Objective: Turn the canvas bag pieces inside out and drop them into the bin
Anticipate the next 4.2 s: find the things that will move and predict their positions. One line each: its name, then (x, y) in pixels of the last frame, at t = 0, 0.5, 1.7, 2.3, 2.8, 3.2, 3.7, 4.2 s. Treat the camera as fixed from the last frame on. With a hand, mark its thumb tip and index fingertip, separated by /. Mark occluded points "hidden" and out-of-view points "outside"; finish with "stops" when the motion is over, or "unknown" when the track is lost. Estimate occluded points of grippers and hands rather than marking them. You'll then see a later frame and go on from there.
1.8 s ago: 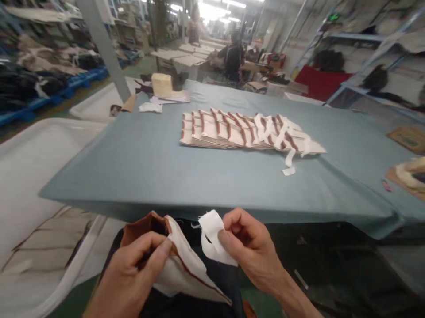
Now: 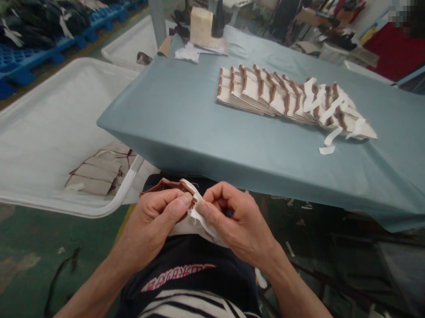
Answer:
cream canvas bag with brown lining: (183, 216) (189, 215) (197, 206) (188, 203) (194, 228) (197, 240) (198, 235) (192, 231)
white fabric strip: (203, 219) (207, 215) (213, 213) (205, 212) (207, 224) (210, 230) (209, 226) (198, 229)
left hand: (188, 196)/(180, 222) (195, 193)/(185, 220) (199, 207)/(207, 211) (194, 209)/(202, 220) (189, 206)/(196, 218) (186, 212)/(198, 226) (184, 198)/(200, 203) (177, 207)/(203, 208)
right hand: (195, 203)/(204, 211) (203, 200)/(209, 208) (209, 205)/(214, 208) (203, 196)/(208, 211) (198, 185)/(202, 197) (194, 222)/(205, 206) (203, 205)/(211, 210) (203, 206)/(201, 210)

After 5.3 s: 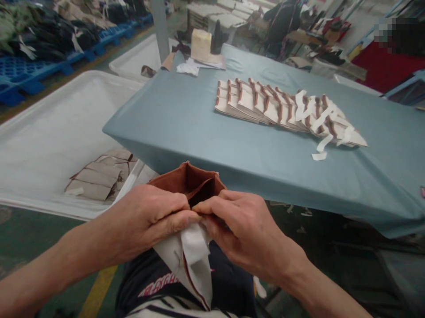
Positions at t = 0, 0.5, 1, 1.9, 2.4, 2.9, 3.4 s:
cream canvas bag with brown lining: (184, 237) (182, 237) (185, 205) (198, 228) (204, 230) (201, 235) (197, 241)
white fabric strip: (195, 247) (178, 283) hidden hidden hidden hidden hidden
left hand: (194, 212)/(173, 232) (170, 240)/(139, 263) unknown
right hand: (201, 213)/(193, 222) (189, 236)/(211, 223) (225, 202)/(223, 205) (210, 201)/(220, 203) (219, 197)/(221, 204) (209, 202)/(215, 211) (209, 200)/(206, 210)

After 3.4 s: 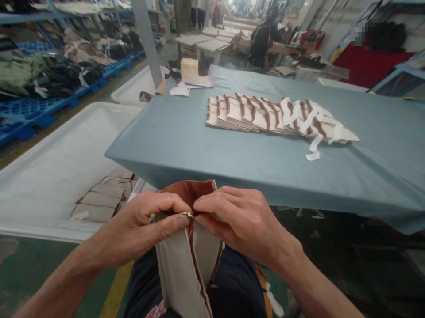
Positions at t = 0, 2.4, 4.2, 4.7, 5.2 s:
cream canvas bag with brown lining: (189, 252) (196, 250) (204, 226) (200, 242) (198, 237)
left hand: (188, 217)/(183, 233) (175, 223)/(190, 219) (207, 261)/(179, 291) unknown
right hand: (197, 212)/(196, 222) (195, 218)/(197, 222) (177, 287)/(200, 249) (209, 257)/(219, 219) (198, 235)/(225, 224)

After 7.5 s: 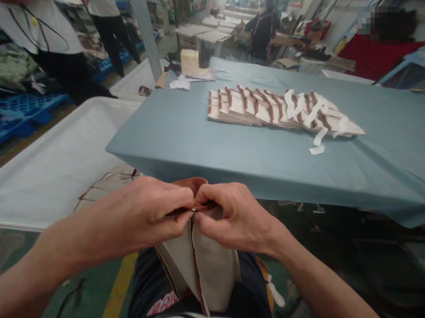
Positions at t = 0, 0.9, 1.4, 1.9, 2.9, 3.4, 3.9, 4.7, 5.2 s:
cream canvas bag with brown lining: (201, 253) (199, 238) (201, 235) (192, 227) (198, 221) (193, 244) (196, 233) (192, 227) (188, 234)
left hand: (179, 206)/(176, 224) (179, 195)/(192, 194) (190, 206)/(191, 206) (194, 203)/(189, 220) (177, 218)/(166, 230) unknown
right hand: (199, 215)/(208, 217) (189, 189)/(209, 203) (205, 205)/(211, 217) (210, 203)/(209, 218) (218, 210)/(220, 213) (191, 209)/(207, 205) (200, 213)/(219, 207) (189, 206)/(205, 206) (182, 222)/(208, 209)

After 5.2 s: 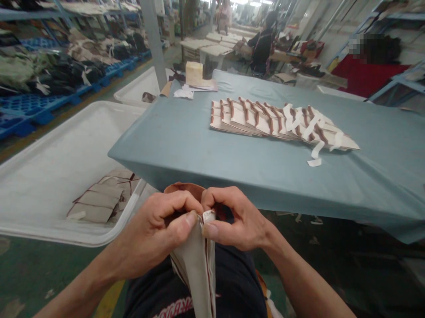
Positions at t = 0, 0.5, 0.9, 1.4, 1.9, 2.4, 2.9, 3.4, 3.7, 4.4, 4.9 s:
cream canvas bag with brown lining: (194, 249) (199, 249) (200, 254) (198, 255) (193, 259) (190, 260) (189, 262) (194, 262) (199, 252) (228, 244) (235, 246)
left hand: (192, 215)/(191, 232) (197, 215)/(193, 234) (202, 219)/(193, 231) (199, 218)/(189, 228) (192, 221)/(188, 240) (183, 221)/(177, 240) (182, 224)/(176, 236) (178, 220)/(172, 231) (185, 204)/(180, 223) (197, 219)/(195, 237) (214, 202)/(221, 211)
right hand: (190, 236)/(213, 222) (193, 226)/(214, 224) (206, 218)/(212, 225) (207, 215)/(211, 223) (193, 227)/(204, 231) (188, 229)/(204, 229) (188, 233)/(201, 232) (193, 223)/(206, 225) (198, 215)/(210, 218) (227, 225)/(247, 228) (227, 213)/(240, 214)

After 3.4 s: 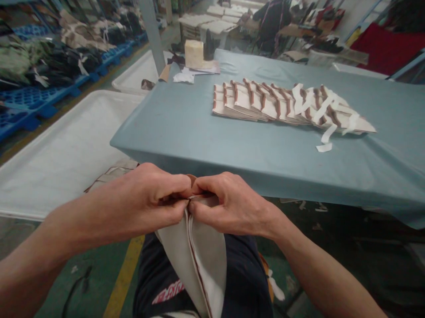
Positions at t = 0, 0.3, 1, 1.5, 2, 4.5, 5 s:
cream canvas bag with brown lining: (197, 242) (202, 233) (231, 225) (238, 227) (228, 225) hidden (217, 184)
white fabric strip: (326, 137) (326, 137) (326, 137) (326, 137) (326, 137) (319, 127) (245, 143)
left hand: (180, 203)/(175, 214) (186, 188)/(183, 206) (199, 202)/(197, 219) (216, 185)/(224, 194) (224, 172)/(213, 198) unknown
right hand: (196, 206)/(208, 207) (200, 199)/(212, 201) (229, 206)/(251, 208) (230, 196)/(244, 197) (233, 195)/(241, 197) (297, 129)/(292, 137) (233, 145)/(222, 167)

